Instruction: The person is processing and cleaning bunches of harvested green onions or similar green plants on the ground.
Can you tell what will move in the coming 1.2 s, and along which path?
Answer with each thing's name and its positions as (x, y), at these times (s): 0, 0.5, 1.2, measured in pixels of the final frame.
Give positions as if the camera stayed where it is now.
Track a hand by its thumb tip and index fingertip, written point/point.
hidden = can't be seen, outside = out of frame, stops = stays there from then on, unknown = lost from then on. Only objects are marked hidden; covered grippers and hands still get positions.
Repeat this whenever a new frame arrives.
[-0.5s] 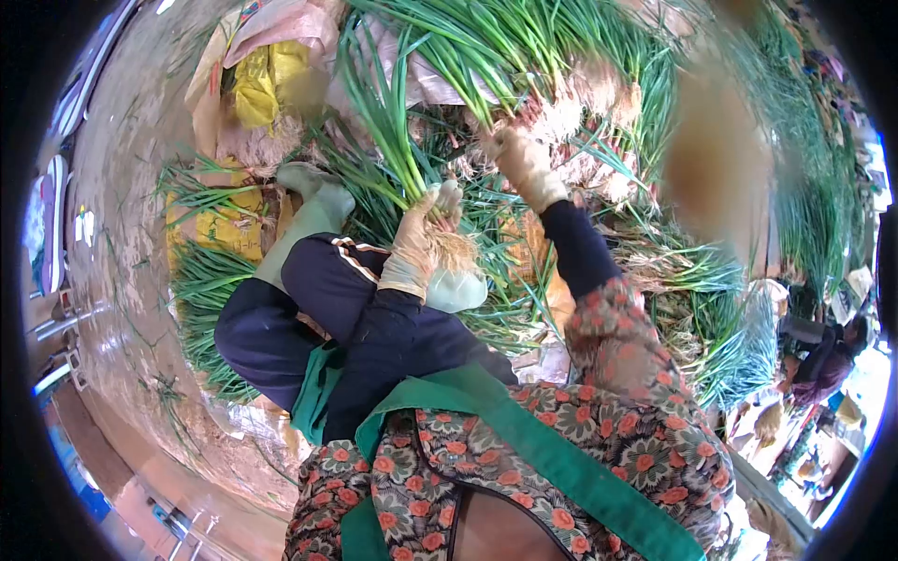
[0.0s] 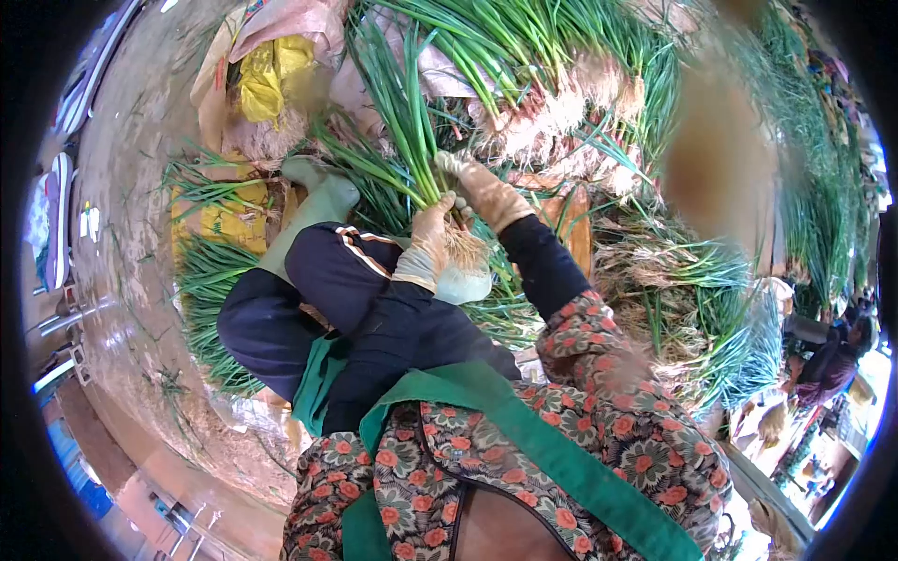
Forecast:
bunch of green onions: (422, 178) (406, 168) (429, 170)
left hand: (449, 193)/(453, 196) (411, 177)/(427, 180) (448, 188)/(451, 186)
right hand: (441, 160)/(431, 170) (472, 174)/(472, 180) (473, 228)/(465, 214)

